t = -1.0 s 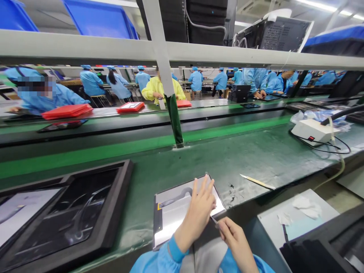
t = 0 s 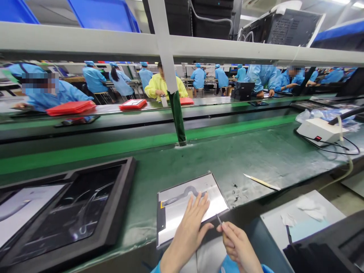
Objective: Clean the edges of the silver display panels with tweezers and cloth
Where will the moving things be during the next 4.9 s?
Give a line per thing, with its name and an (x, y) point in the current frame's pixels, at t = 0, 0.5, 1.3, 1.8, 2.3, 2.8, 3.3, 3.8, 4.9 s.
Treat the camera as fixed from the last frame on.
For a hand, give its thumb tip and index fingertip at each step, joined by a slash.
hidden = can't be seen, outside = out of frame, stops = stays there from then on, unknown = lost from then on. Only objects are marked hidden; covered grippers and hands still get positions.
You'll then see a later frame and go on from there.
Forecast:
metal tweezers: (221, 223) (230, 219) (244, 207) (245, 205) (246, 203) (247, 201) (247, 200) (248, 201) (246, 205)
right hand: (224, 222)/(217, 231) (233, 217)/(226, 226) (246, 206)/(239, 213) (246, 201)/(241, 209) (247, 200)/(241, 207) (248, 200)/(242, 207) (248, 199)/(242, 206) (249, 200)/(243, 206) (246, 204)/(243, 212)

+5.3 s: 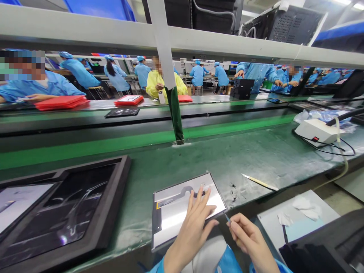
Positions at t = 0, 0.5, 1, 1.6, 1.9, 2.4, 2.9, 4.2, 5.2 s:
metal tweezers: (228, 219) (222, 222) (221, 222) (223, 220) (225, 220) (235, 215) (234, 216) (252, 212) (212, 165)
left hand: (214, 218)/(216, 210) (211, 208)/(216, 215) (210, 214)/(216, 219) (209, 209)/(216, 192) (209, 209)/(216, 192) (215, 210)/(221, 200) (228, 208)/(230, 212) (216, 163)/(217, 166) (220, 166)/(220, 167)
right hand: (232, 220)/(229, 229) (224, 221)/(222, 231) (223, 219)/(220, 230) (226, 218)/(219, 231) (228, 217)/(222, 231) (237, 215)/(229, 225) (237, 221)/(233, 226) (255, 215)/(251, 223) (252, 176)/(249, 179)

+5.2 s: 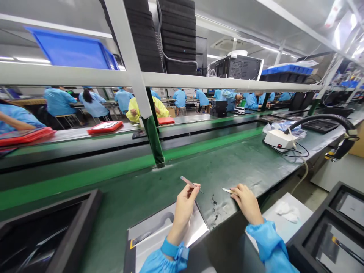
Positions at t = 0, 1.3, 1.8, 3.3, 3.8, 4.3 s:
metal tweezers: (191, 184) (202, 190) (174, 182) (173, 251) (219, 264) (212, 248)
pointed bamboo stick: (234, 193) (215, 196) (227, 199) (234, 186) stops
left hand: (199, 184)/(200, 185) (207, 192)/(209, 194) (180, 182)/(182, 182) (167, 268)/(175, 263) unknown
right hand: (232, 188)/(230, 192) (212, 198)/(208, 196) (222, 194)/(220, 200) (220, 215)/(217, 213) (215, 253)/(211, 268) (213, 255)/(209, 248)

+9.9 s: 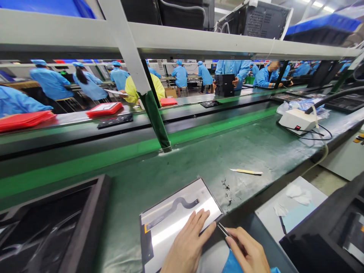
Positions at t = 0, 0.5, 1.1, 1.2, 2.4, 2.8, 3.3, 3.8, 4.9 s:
left hand: (194, 235)/(214, 221) (197, 233)/(210, 215) (197, 234)/(210, 215) (198, 233)/(210, 215) (197, 234)/(210, 216) (197, 234)/(210, 215) (198, 234)/(211, 215) (197, 234)/(211, 214) (196, 235)/(208, 214)
right hand: (228, 238)/(223, 234) (224, 236)/(219, 232) (224, 234)/(222, 241) (222, 230)/(223, 242) (224, 234)/(221, 239) (224, 229)/(224, 240) (224, 236)/(222, 238) (224, 235)/(223, 241) (225, 229)/(222, 240)

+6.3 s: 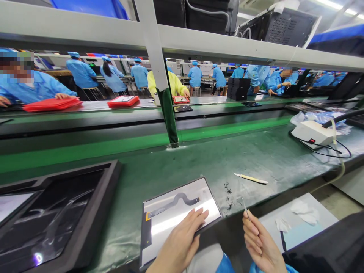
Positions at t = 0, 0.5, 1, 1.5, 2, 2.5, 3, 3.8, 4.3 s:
metal tweezers: (246, 211) (261, 199) (272, 187) (275, 181) (231, 211) (223, 231) (218, 233) (219, 234) (219, 238)
left hand: (192, 232)/(207, 214) (193, 233)/(208, 215) (193, 232)/(208, 215) (190, 234)/(207, 217) (208, 228)/(212, 218) (207, 221)/(212, 229) (203, 223)/(208, 230) (204, 226)/(209, 233) (212, 235)/(210, 208)
right hand: (249, 212)/(247, 219) (261, 199)/(263, 207) (273, 189)/(275, 194) (274, 183)/(276, 190) (233, 211)/(230, 223) (225, 231)/(226, 242) (220, 237)/(220, 245) (223, 234)/(220, 245) (222, 237)/(219, 247)

